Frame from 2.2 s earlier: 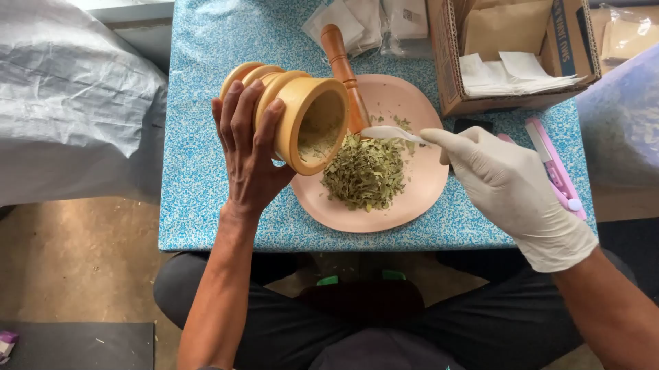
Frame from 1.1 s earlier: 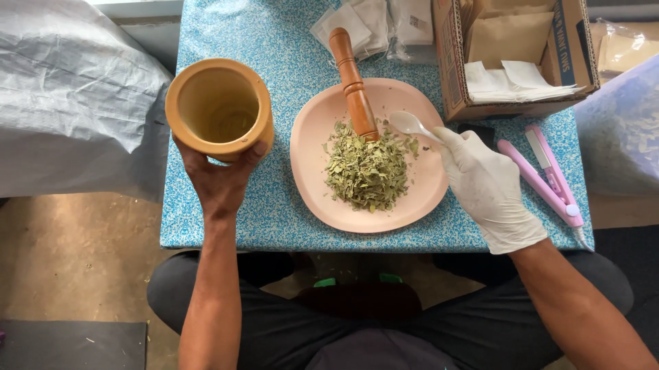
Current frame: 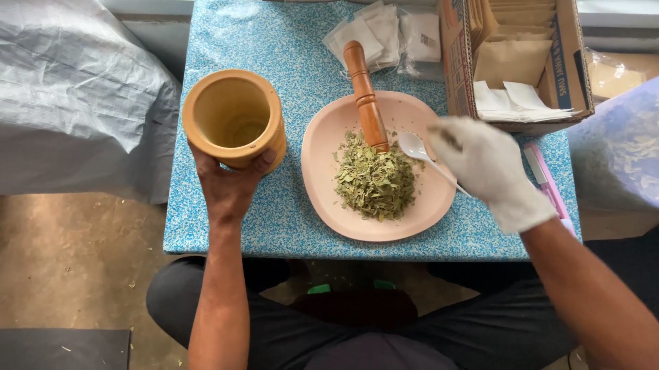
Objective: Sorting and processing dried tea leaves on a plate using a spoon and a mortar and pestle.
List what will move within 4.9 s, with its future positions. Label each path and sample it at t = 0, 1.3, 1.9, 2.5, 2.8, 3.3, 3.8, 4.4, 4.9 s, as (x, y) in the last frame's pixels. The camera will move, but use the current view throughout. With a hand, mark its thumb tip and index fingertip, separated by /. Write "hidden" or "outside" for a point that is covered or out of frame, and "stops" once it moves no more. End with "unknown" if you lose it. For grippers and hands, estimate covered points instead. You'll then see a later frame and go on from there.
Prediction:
wooden mortar: (235, 121) (246, 114) (245, 114) (246, 114) (263, 120) stops
wooden pestle: (366, 98) (434, 98) (427, 106) (427, 110) (421, 116) (403, 116) (322, 70) (210, 75) (234, 98)
left hand: (278, 153)/(203, 109) (280, 146)/(216, 101) (279, 146)/(213, 99) (282, 154)/(177, 106) (313, 161)/(302, 142) (424, 133)/(417, 98) (349, 84)/(339, 70) (239, 73)/(214, 67) (253, 95)/(229, 84)
right hand: (427, 138)/(427, 124) (422, 108)/(441, 83) (420, 114)/(428, 96) (420, 119)/(427, 99) (411, 133)/(408, 124) (417, 137)/(421, 107) (434, 161)/(431, 141) stops

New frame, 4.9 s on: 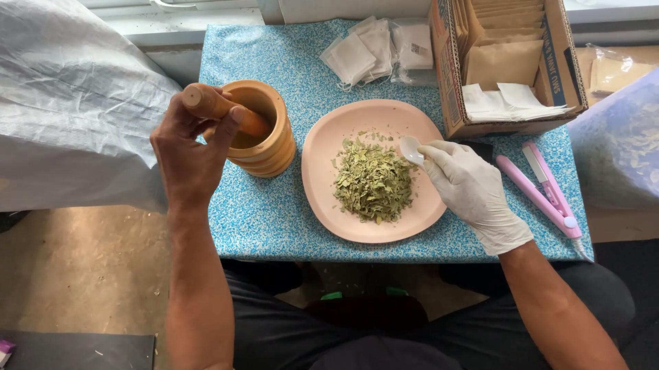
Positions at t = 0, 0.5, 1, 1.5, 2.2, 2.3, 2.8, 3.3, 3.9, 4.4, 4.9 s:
wooden mortar: (255, 131) (255, 131) (255, 131) (246, 128) (254, 50) (254, 49) (257, 47) (264, 52) (267, 66) stops
wooden pestle: (227, 112) (221, 135) (234, 139) (227, 134) (230, 41) (232, 39) (238, 39) (248, 46) stops
white plastic spoon: (418, 156) (417, 156) (417, 156) (416, 156) (417, 156) (417, 156) (415, 155) (415, 155) (416, 155) (420, 161) (408, 144)
left hand: (242, 109)/(221, 100) (238, 120)/(213, 92) (293, 172)/(174, 124) (288, 150)/(235, 121) (281, 69)/(226, 46) (282, 66)/(225, 44) (287, 64)/(230, 37) (294, 72)/(237, 43) (285, 130)/(283, 117) (294, 146)/(296, 135) (299, 152)/(301, 136)
right hand: (425, 163)/(422, 147) (425, 163)/(423, 150) (424, 165)/(422, 151) (423, 168)/(421, 152) (423, 165)/(421, 150) (424, 165)/(421, 150) (423, 165)/(420, 150) (422, 163)/(420, 149) (425, 156)/(421, 146) (437, 178)/(442, 162) (413, 162)/(404, 154)

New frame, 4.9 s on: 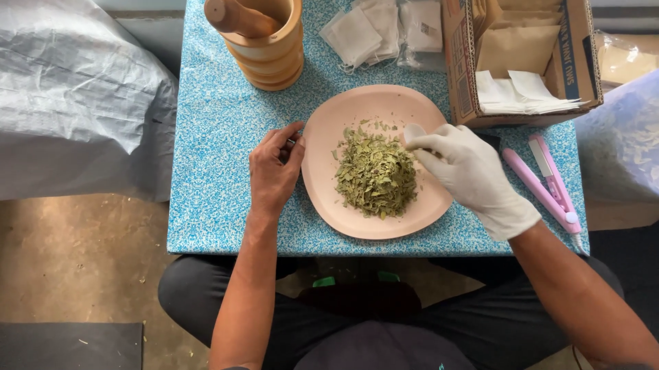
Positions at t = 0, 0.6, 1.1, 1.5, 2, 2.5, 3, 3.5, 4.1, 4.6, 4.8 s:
white plastic spoon: (416, 135) (416, 135) (416, 135) (416, 135) (423, 148) (412, 172) (415, 165) (424, 174) (413, 177) (387, 181) (395, 165)
right hand: (420, 154)/(411, 145) (390, 153)/(386, 151) (397, 139)/(393, 137) (439, 149)/(440, 144) (433, 151)/(448, 153) (431, 170)/(432, 170) (434, 171)/(429, 161) (446, 175)/(435, 175) (435, 180)/(424, 177) (405, 180)/(400, 181) (415, 165)/(409, 166)

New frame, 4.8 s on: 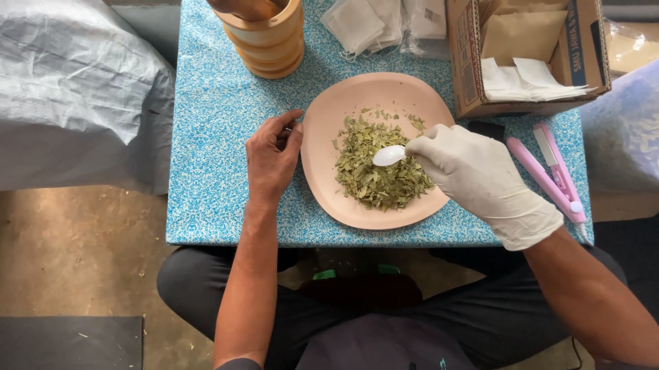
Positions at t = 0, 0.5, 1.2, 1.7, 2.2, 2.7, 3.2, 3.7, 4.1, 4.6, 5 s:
white plastic spoon: (398, 153) (397, 148) (428, 158) (441, 140) (434, 145) (429, 147) stops
right hand: (419, 153)/(413, 155) (419, 146)/(409, 147) (442, 164)/(439, 156) (454, 145)/(456, 138) (449, 153)/(450, 143) (427, 133)/(421, 130) (379, 136)/(382, 137) (386, 113)/(393, 117) (371, 88)/(381, 86) (378, 84)/(383, 83) (454, 146)/(460, 138)

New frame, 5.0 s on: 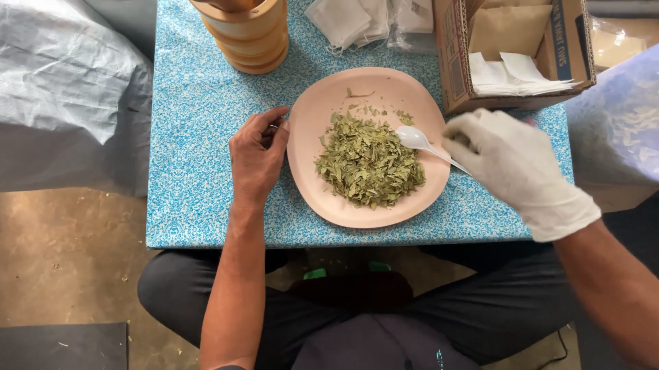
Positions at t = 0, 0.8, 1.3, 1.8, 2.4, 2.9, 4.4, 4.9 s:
right hand: (443, 143)/(449, 134) (426, 169)/(428, 165) (377, 100)/(383, 93) (375, 85)/(379, 77) (429, 179)/(418, 157) (374, 206)/(373, 172) (419, 156)/(407, 145) (371, 158)/(373, 150)

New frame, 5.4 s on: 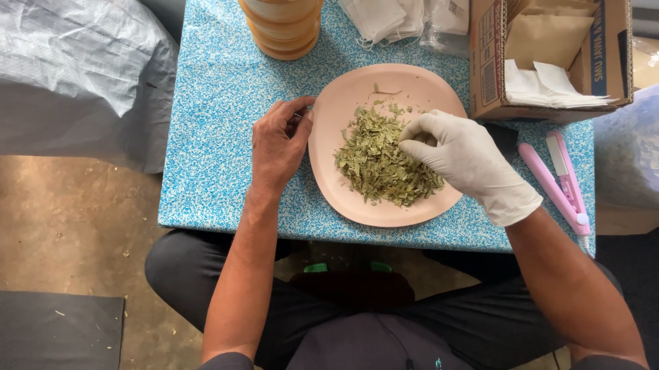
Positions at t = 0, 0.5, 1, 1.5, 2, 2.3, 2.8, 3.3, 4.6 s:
pile of dried tea leaves: (385, 158) (385, 158) (385, 158) (379, 160) (387, 158) (380, 158) (372, 165) (378, 163) (372, 159)
right hand: (403, 148)/(404, 144) (386, 82)/(387, 81) (397, 90)/(384, 90) (379, 161)/(372, 139) (422, 147)/(411, 140) (398, 166)/(390, 132) (364, 159)/(357, 144) (375, 129)/(362, 122) (377, 154)/(367, 140)

